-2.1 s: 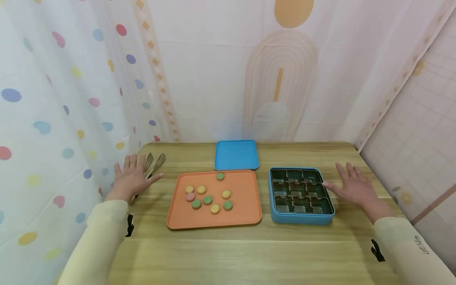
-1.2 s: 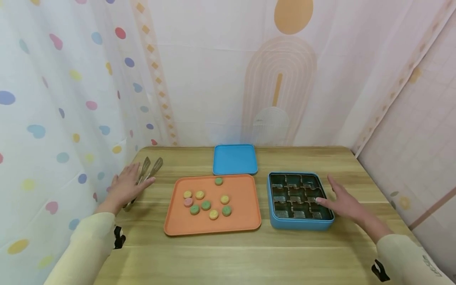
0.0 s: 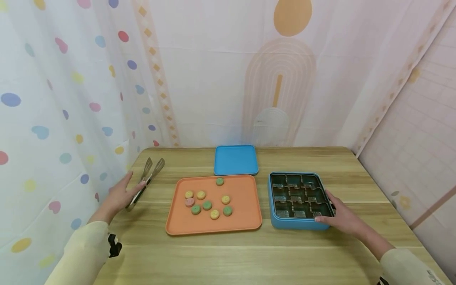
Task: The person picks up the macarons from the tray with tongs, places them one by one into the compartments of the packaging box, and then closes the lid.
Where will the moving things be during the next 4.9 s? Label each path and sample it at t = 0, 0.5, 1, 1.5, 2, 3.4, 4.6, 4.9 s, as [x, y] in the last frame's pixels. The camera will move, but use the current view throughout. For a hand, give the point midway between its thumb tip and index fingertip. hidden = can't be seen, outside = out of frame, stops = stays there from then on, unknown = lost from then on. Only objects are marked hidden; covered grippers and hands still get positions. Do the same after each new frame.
metal tongs: [144, 182] [144, 182] [145, 180] [146, 179] [147, 179] [152, 172] [178, 171] [185, 175]
left hand: [129, 175] [127, 178] [129, 183] [135, 187] [136, 187] [138, 182] [159, 180] [165, 183]

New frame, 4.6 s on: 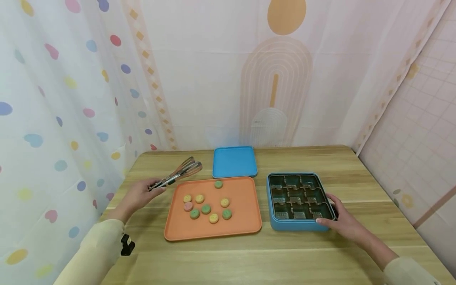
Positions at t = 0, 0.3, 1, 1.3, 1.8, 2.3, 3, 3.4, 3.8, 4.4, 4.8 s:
metal tongs: [175, 176] [182, 180] [189, 189] [191, 190] [195, 190] [197, 190] [204, 191] [207, 190] [206, 188] [211, 185] [225, 185]
green macaron: [218, 184] [218, 184] [218, 184] [218, 184] [219, 184] [227, 187] [228, 187] [228, 187] [228, 185] [233, 181] [248, 180]
left hand: [156, 185] [162, 187] [169, 195] [172, 196] [174, 196] [176, 196] [184, 196] [187, 196] [185, 195] [189, 191] [202, 190]

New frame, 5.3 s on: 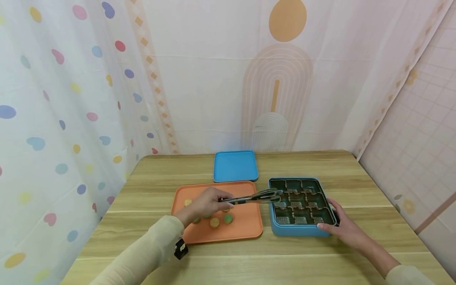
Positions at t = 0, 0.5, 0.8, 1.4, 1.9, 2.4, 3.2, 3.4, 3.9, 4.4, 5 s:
metal tongs: [250, 199] [258, 207] [255, 202] [227, 196] [202, 202] [196, 213] [190, 222] [189, 224] [188, 225] [188, 223] [190, 218]
green macaron: [276, 197] [282, 221] stops
left hand: [224, 204] [233, 211] [231, 208] [205, 202] [179, 209] [174, 218] [167, 227] [166, 230] [165, 229] [164, 229] [166, 224]

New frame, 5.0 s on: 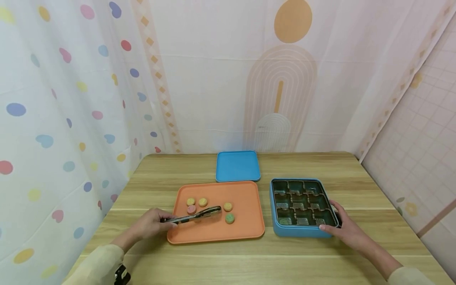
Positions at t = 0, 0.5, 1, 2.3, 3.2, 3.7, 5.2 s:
metal tongs: [192, 217] [203, 206] [221, 194] [280, 204] [274, 195] [257, 187] [204, 198]
yellow macaron: [217, 213] [227, 203] [244, 192] [304, 206] [303, 223] stops
left hand: [169, 222] [180, 212] [198, 200] [253, 204] [246, 199] [231, 190] [181, 206]

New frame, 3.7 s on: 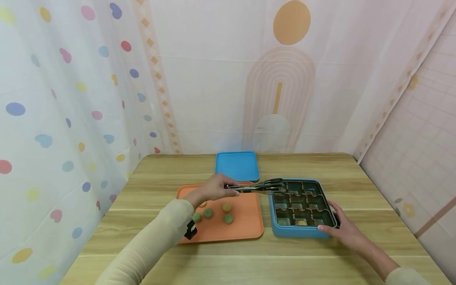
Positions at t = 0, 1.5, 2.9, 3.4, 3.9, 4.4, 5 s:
metal tongs: [256, 188] [203, 199] [202, 219] [201, 218] [201, 216] [202, 213] [212, 204]
green macaron: [229, 219] [229, 219] [229, 219] [228, 217] [225, 212] [226, 209] [236, 201]
left hand: [230, 190] [180, 206] [178, 224] [178, 223] [177, 222] [179, 219] [189, 210]

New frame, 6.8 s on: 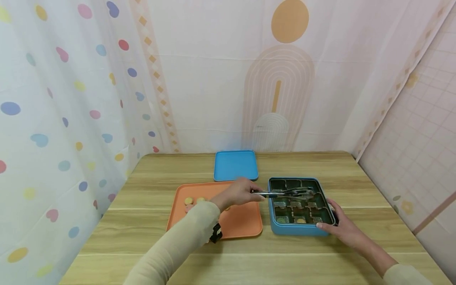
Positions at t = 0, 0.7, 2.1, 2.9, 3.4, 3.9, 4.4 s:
metal tongs: [282, 194] [295, 202] [256, 179] [222, 184] [203, 190] [196, 200] [198, 204]
green macaron: [309, 194] [321, 205] [317, 221] stops
left hand: [255, 196] [267, 201] [232, 182] [199, 186] [181, 195] [175, 206] [177, 209]

